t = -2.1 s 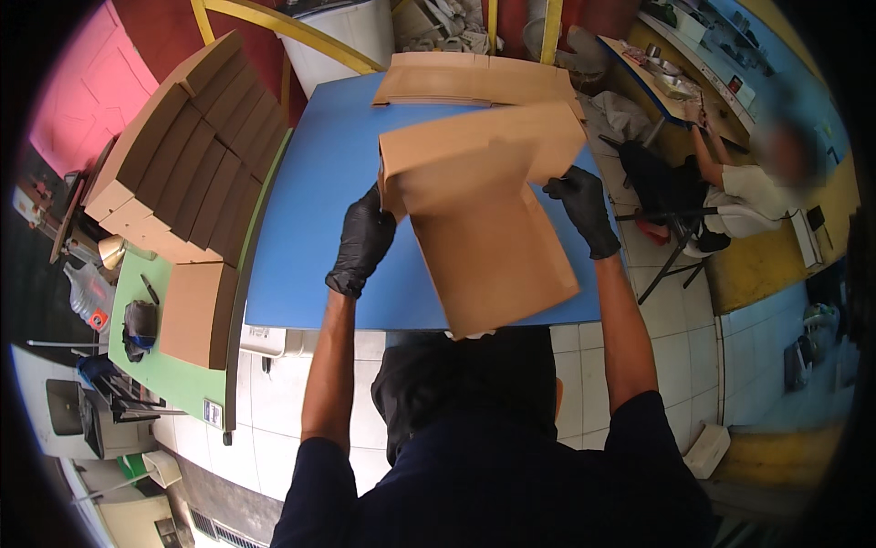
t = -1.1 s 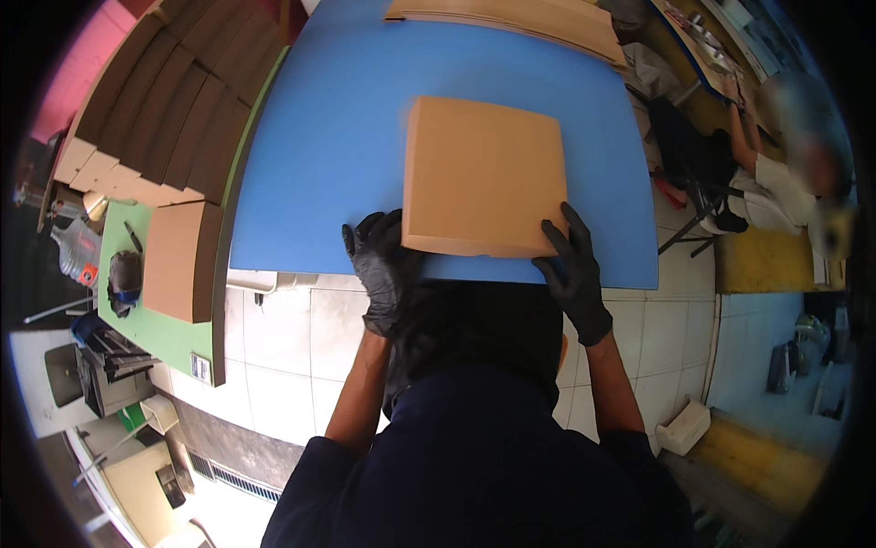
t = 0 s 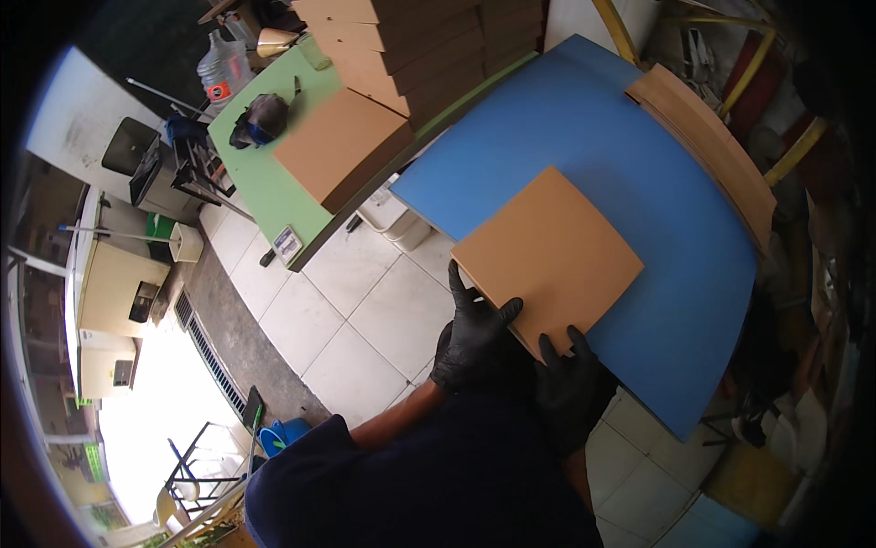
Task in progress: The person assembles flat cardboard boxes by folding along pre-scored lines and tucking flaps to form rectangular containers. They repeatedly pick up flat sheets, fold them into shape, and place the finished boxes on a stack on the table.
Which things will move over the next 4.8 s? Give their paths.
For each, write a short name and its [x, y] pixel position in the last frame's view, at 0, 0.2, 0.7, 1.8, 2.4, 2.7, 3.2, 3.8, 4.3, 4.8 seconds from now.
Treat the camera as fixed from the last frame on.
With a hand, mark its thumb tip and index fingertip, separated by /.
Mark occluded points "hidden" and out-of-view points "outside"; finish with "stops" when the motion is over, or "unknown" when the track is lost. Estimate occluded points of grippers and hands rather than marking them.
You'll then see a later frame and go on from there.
folded brown cardboard box: [547, 263] [474, 247] [321, 142] [333, 124] stops
left hand: [514, 301]/[463, 263] [411, 275]/[384, 238] [269, 173]/[273, 169] [517, 222]/[512, 221] [503, 227]/[498, 231] [502, 231]/[498, 234] [506, 229]/[501, 232] stops
right hand: [543, 366]/[551, 339] [563, 349]/[579, 317] [637, 334]/[644, 319] [708, 245]/[718, 234] [702, 172]/[702, 167] [710, 171]/[708, 170] [712, 176]/[707, 171] [721, 165]/[716, 156] [736, 163]/[736, 157] [728, 164]/[732, 160]

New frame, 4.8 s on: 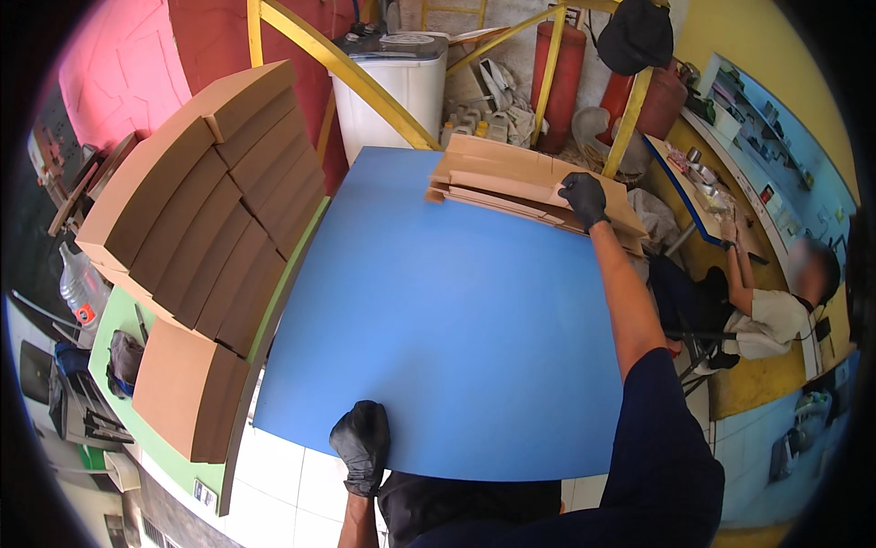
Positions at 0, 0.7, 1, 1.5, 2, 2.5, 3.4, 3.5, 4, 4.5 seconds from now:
brown cardboard box blank: [534, 174] [530, 181] [532, 182] [530, 173] [525, 168] [542, 138] [481, 379] [478, 384] [602, 486] [648, 545]
left hand: [375, 407]/[373, 414] [374, 409]/[373, 417] [375, 410]/[372, 417] [375, 410]/[374, 416] [376, 410]/[374, 416] [376, 409]/[374, 416] [303, 413]/[301, 405] [304, 419]/[301, 410] [466, 372]/[435, 300] [580, 409]/[575, 274]
right hand: [560, 192]/[563, 185] [549, 206]/[546, 206] [550, 212]/[546, 208] [558, 191]/[555, 182] [559, 174]/[562, 174] [600, 133]/[604, 132] [617, 329]/[627, 317] [605, 328]/[613, 312] [705, 340]/[711, 324] [716, 392]/[720, 391]

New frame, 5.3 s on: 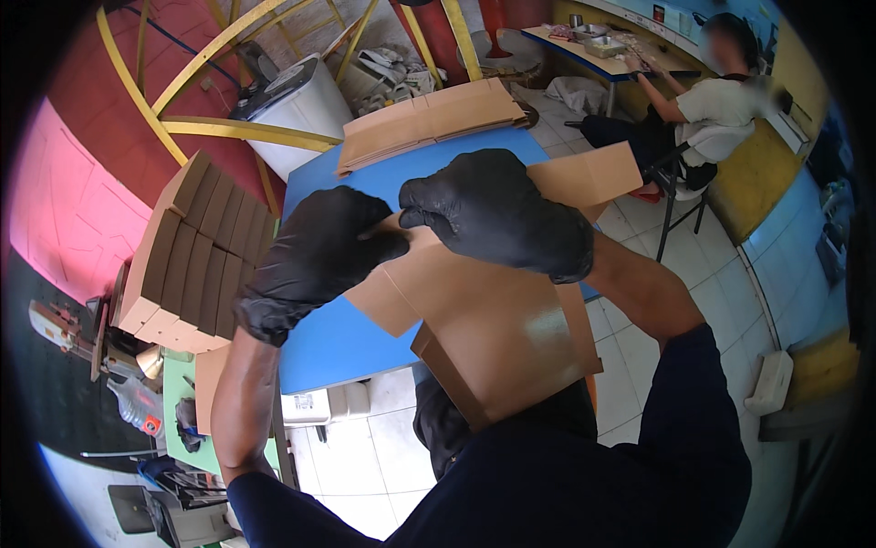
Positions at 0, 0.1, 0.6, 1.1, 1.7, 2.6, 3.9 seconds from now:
brown cardboard box blank: [486, 304] [487, 305] [419, 312] [393, 314] [397, 311] [425, 284] [413, 280]
left hand: [401, 233]/[383, 227] [389, 231]/[377, 220] [314, 242]/[303, 236] [265, 269]/[251, 258] [248, 259]/[256, 232] [280, 205]/[283, 208] [288, 244]/[307, 243]
right hand: [420, 223]/[410, 204] [411, 216]/[408, 202] [405, 205]/[396, 186] [467, 192]/[451, 169] [483, 133]/[470, 102] [472, 98]/[451, 94] [467, 164]/[449, 164]

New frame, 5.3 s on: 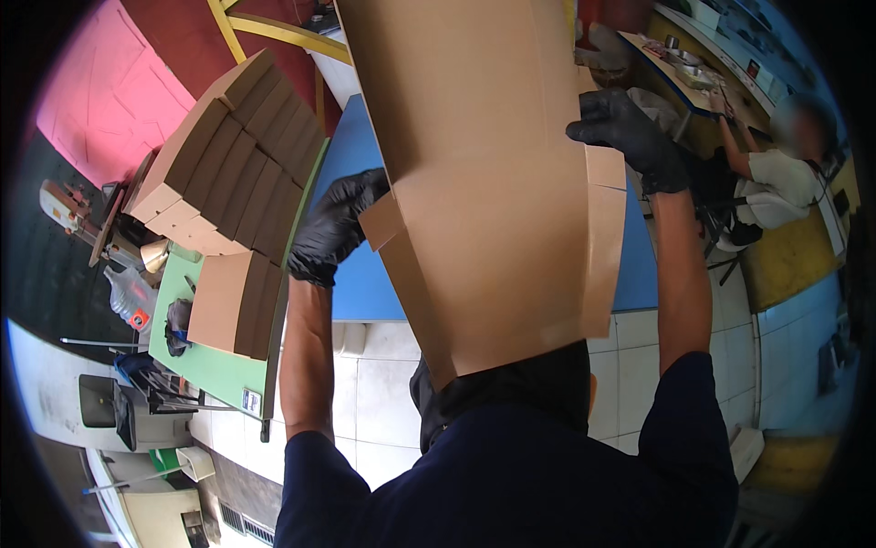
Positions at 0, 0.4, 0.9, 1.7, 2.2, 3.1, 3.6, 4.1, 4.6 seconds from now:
brown cardboard box blank: [486, 171] [482, 209] [492, 259] [491, 254] [481, 258] [483, 250] [481, 239] [481, 228] [456, 223]
left hand: [372, 177]/[391, 177] [413, 192]/[420, 201] [426, 239]/[438, 245] [430, 290]/[442, 303] [442, 330]/[439, 339] [441, 348]/[446, 350] [434, 335]/[444, 349] [445, 341]/[449, 351] [453, 353]/[450, 346]
right hand: [569, 133]/[561, 123] [556, 186]/[546, 188] [538, 215]/[542, 228] [557, 259]/[548, 274] [550, 294]/[542, 296] [552, 339]/[545, 323] [567, 319]/[555, 304] [559, 315]/[552, 322] [565, 309]/[553, 307]

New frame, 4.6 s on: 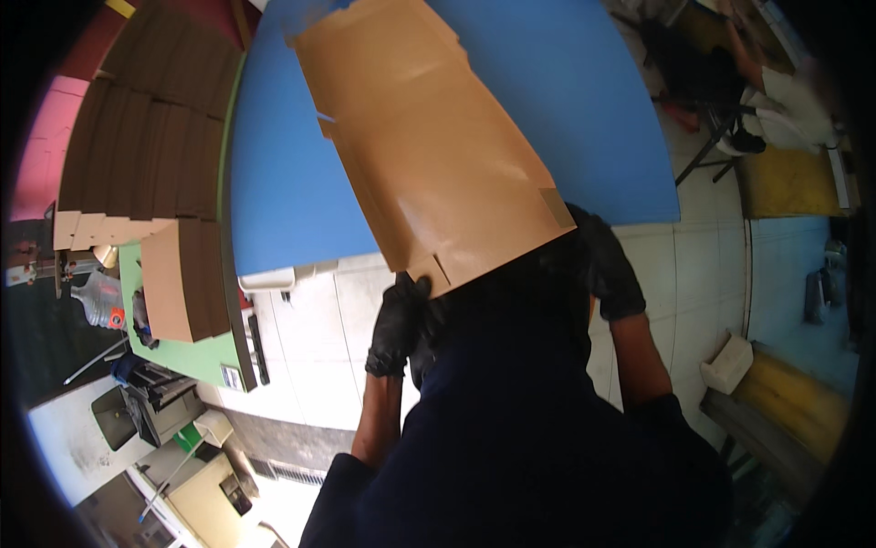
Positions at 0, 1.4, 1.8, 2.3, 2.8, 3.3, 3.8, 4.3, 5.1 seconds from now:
brown cardboard box blank: [415, 123] [596, 158] [549, 146] [563, 186] [581, 196] [565, 232] [449, 228] [405, 204] [495, 259]
left hand: [433, 283]/[428, 273] outside [362, 9]/outside [422, 54]/[445, 8] unknown

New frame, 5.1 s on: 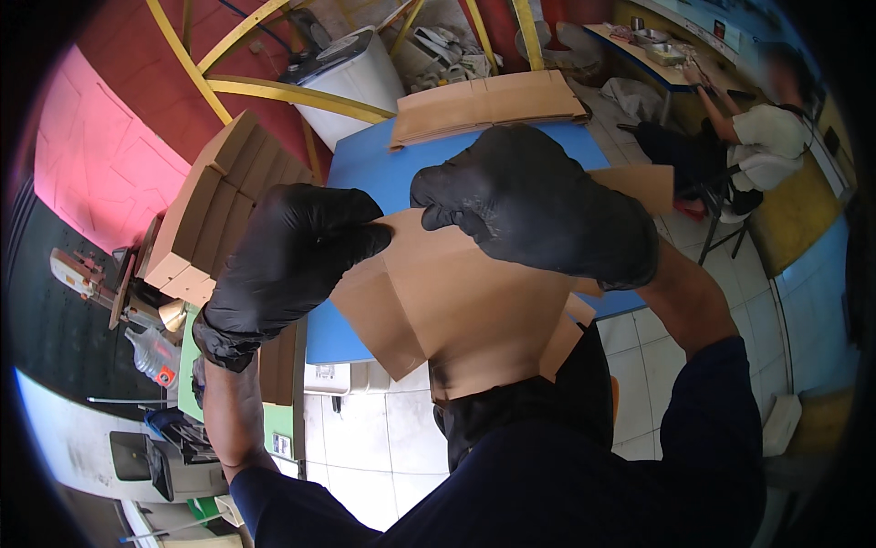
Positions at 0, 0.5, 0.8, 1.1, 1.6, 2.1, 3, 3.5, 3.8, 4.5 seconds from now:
brown cardboard box blank: [479, 308] [450, 264] [425, 231] [450, 270] [464, 272] [474, 270] [498, 259] [494, 261] [490, 260] [507, 230]
left hand: [374, 235]/[363, 229] [274, 191]/[268, 189] [258, 252]/[259, 252] [322, 314]/[310, 306] [538, 308]/[541, 296] [573, 293]/[570, 292] [589, 279]/[582, 281] [590, 289]/[585, 292] [586, 287]/[585, 286] [537, 367]/[539, 342]
right hand: [448, 209]/[422, 194] [540, 111]/[518, 68] [630, 157]/[627, 116] [590, 324]/[585, 277] [594, 291]/[593, 276] [579, 306]/[598, 277] [596, 300]/[605, 292] [599, 295]/[604, 289] [611, 309]/[617, 293] [567, 316]/[572, 311]

